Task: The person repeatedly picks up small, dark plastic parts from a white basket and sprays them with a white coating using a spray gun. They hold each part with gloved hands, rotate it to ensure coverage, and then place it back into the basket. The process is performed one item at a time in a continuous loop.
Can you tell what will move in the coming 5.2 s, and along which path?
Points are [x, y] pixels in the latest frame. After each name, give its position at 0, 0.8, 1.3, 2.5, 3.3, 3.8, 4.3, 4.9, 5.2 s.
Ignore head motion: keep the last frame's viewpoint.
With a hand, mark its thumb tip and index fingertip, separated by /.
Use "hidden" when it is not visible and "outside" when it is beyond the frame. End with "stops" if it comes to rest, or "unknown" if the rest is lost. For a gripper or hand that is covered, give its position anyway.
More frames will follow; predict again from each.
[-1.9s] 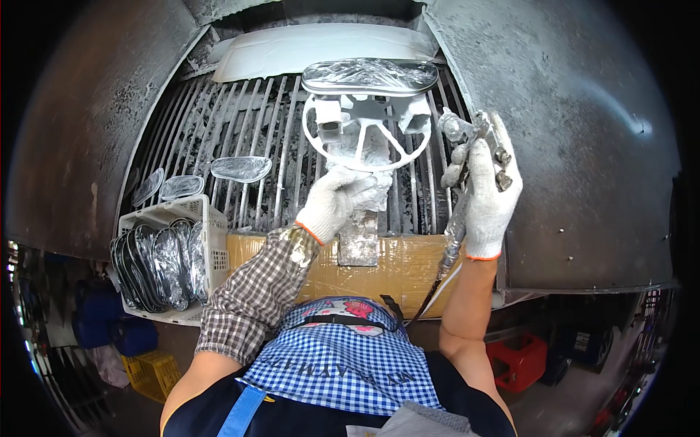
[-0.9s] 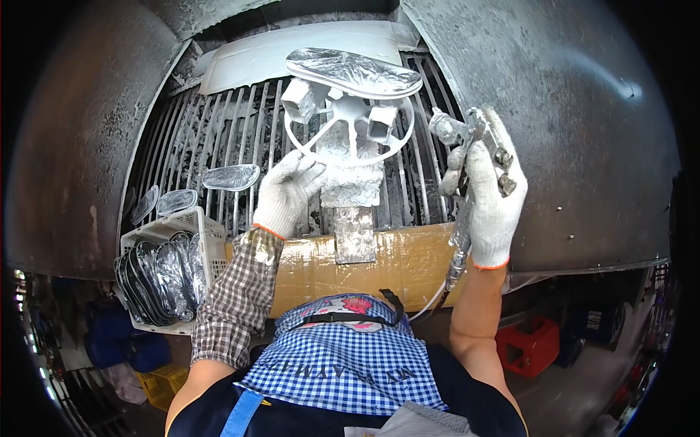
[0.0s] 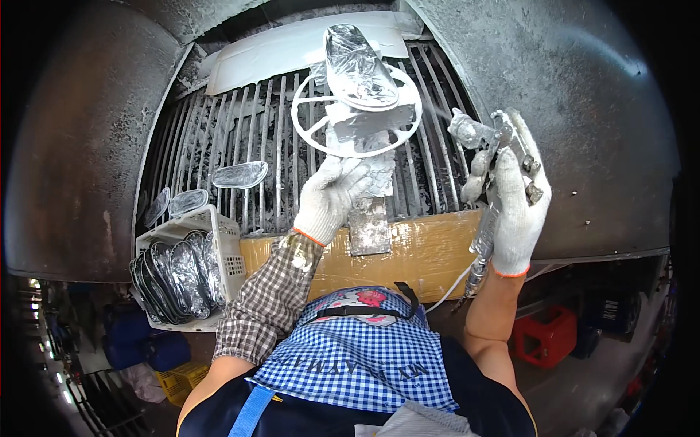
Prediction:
metal spray gun: [490, 140] [437, 137] [453, 122] [458, 116] [456, 119] [472, 146] [482, 156] [471, 149] [442, 146]
left hand: [334, 166]/[348, 148] [290, 151]/[300, 144] [283, 147]/[293, 141] [328, 164]/[341, 149] [317, 161]/[331, 147] [297, 156]/[311, 144] [304, 155]/[316, 144] [299, 155]/[319, 143] [283, 147]/[300, 143]
right hand: [499, 153]/[502, 118] [442, 156]/[445, 114] [452, 131]/[456, 99] [452, 125]/[470, 96] [455, 125]/[463, 97] [477, 156]/[487, 122] [485, 170]/[494, 134] [476, 166]/[481, 127] [442, 165]/[448, 121]

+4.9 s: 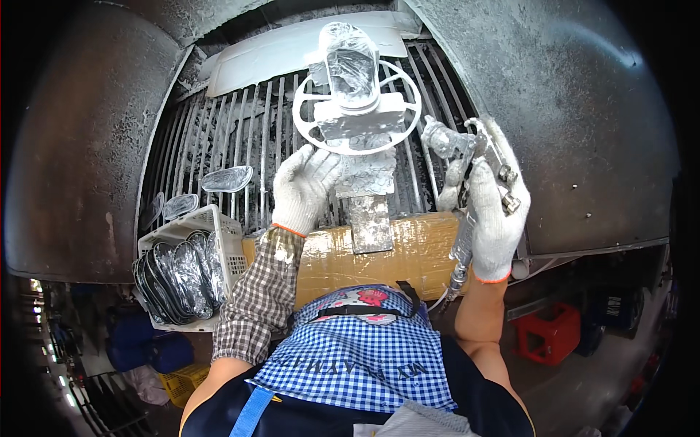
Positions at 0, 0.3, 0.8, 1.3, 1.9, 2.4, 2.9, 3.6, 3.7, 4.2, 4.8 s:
metal spray gun: [468, 146] [438, 144] [449, 104] [457, 112] [459, 158] [454, 195] [448, 205] [437, 214] [437, 213] [433, 214] [432, 207]
film-wrapped shoe sole: [352, 66] [351, 68] [345, 64] [344, 60] [346, 58] [346, 61] [270, 67] [284, 199] [288, 201] [268, 193] [268, 193]
left hand: [297, 154]/[318, 142] [281, 147]/[298, 143] [286, 152]/[301, 147] [313, 153]/[331, 143] [334, 146]/[350, 141] [351, 62]/[357, 64] [292, 91]/[286, 73] [284, 198]/[286, 192] [287, 200]/[289, 196] [286, 204]/[290, 205] [205, 257]/[202, 252]
right hand: [474, 165]/[479, 124] [438, 163]/[445, 119] [451, 114]/[455, 85] [451, 125]/[466, 91] [458, 168]/[466, 139] [452, 204]/[463, 176] [447, 215]/[454, 188] [439, 220]/[444, 196] [438, 220]/[444, 197] [433, 220]/[438, 197] [434, 212]/[438, 189]

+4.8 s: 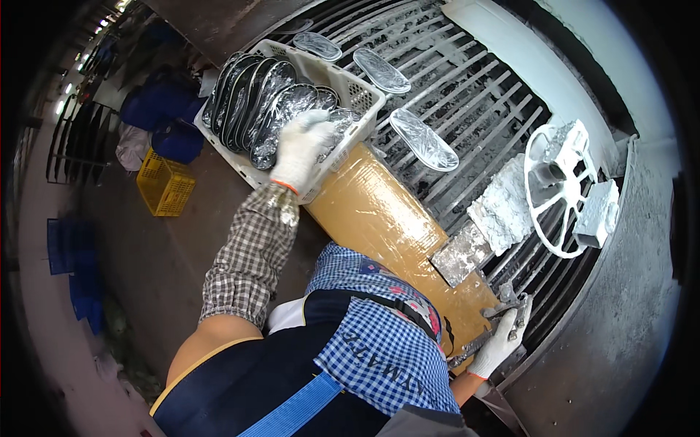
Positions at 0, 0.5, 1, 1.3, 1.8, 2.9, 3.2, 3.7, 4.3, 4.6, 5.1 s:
film-wrapped shoe sole: [423, 140] [423, 140] [421, 137] [420, 134] [419, 133] [439, 142] [430, 153] [433, 126] stops
left hand: [331, 127]/[328, 117] [370, 120]/[365, 108] [401, 122]/[396, 135] [398, 121]/[400, 133] [413, 130]/[412, 133] [431, 145]/[431, 142] [423, 155]/[425, 156] [426, 162]/[414, 167] [346, 134]/[342, 128] [308, 161]/[286, 153] [308, 168]/[291, 161]

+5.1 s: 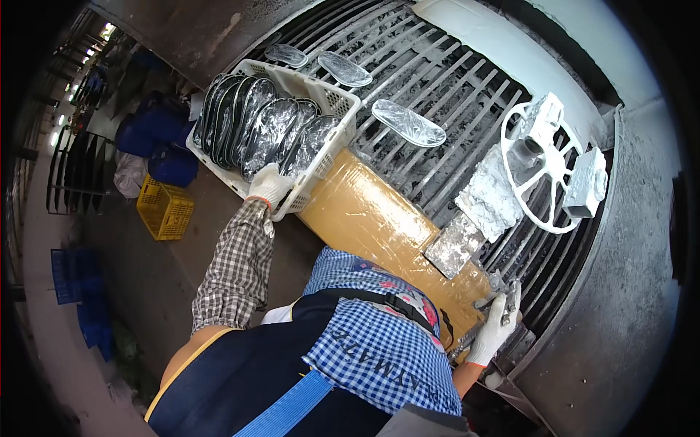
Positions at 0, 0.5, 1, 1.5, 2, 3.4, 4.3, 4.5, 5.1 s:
metal spray gun: [506, 292] [505, 292] [497, 289] [469, 275] [516, 289] [518, 313] [560, 287] [577, 253] [597, 224]
film-wrapped black shoe sole: [270, 133] [285, 109] [471, 223] [513, 262] [519, 261] [604, 153] stops
left hand: [296, 178]/[279, 173] [255, 119]/[246, 111] [417, 193]/[426, 198] [470, 225]/[475, 237] [477, 223]/[483, 225] [569, 90]/[564, 90] [491, 163]/[495, 158] [500, 183]/[510, 183] [511, 191]/[520, 193]
right hand: [502, 296]/[516, 283] [499, 296]/[512, 283] [489, 291]/[512, 276] [459, 285]/[489, 257] [508, 289]/[536, 275] [512, 311]/[533, 303] [551, 297]/[571, 275] [566, 272]/[591, 241] [584, 239]/[612, 213]

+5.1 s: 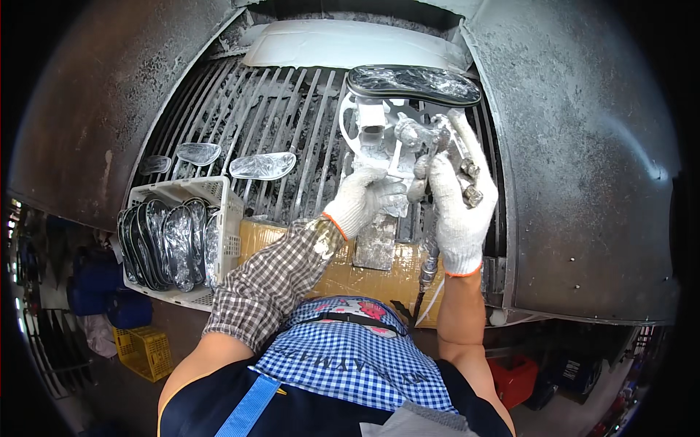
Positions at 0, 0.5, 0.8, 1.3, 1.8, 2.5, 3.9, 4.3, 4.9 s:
metal spray gun: [440, 140] [466, 147] [460, 150] [484, 152] [493, 161] [521, 164] [508, 194] [506, 185] [491, 166]
film-wrapped black shoe sole: [413, 84] [413, 84] [413, 84] [418, 83] [419, 83] [423, 84] [430, 93] [428, 92] [420, 91]
left hand: [379, 168]/[390, 163] [379, 170]/[392, 166] [379, 171]/[393, 167] [377, 168]/[392, 166] [373, 169]/[388, 168] [357, 165]/[373, 162] [387, 186]/[397, 175] [369, 174]/[381, 160] [335, 158]/[349, 146]
right hand: [434, 161]/[451, 119] [456, 162]/[474, 131] [455, 169]/[477, 133] [477, 166]/[492, 139] [486, 175]/[501, 149] [516, 173]/[531, 151] [520, 206]/[528, 175] [506, 202]/[516, 168] [493, 179]/[500, 151]

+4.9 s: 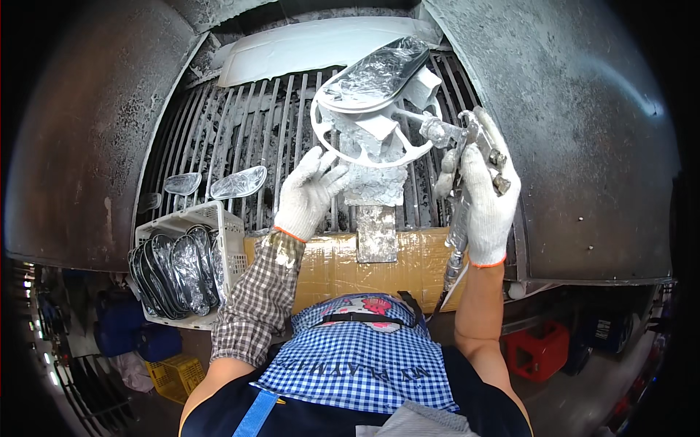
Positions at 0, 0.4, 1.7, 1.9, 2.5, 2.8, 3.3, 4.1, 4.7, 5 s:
metal spray gun: [464, 135] [469, 128] [463, 137] [478, 142] [513, 162] [508, 167] [491, 171] [464, 120] [453, 140] [467, 163]
left hand: [311, 162]/[325, 146] [300, 148]/[313, 139] [333, 161]/[356, 163] [334, 160]/[360, 160] [320, 157]/[347, 155] [301, 153]/[329, 149] [279, 147]/[304, 145] [308, 168]/[337, 169] [305, 155]/[332, 152] [308, 157]/[333, 155]
right hand: [468, 150]/[472, 117] [476, 137]/[479, 107] [458, 154]/[471, 119] [476, 157]/[488, 123] [515, 176]/[528, 146] [507, 185]/[519, 150] [496, 189]/[505, 149] [465, 135]/[471, 105] [452, 159]/[465, 118] [468, 174]/[472, 142]

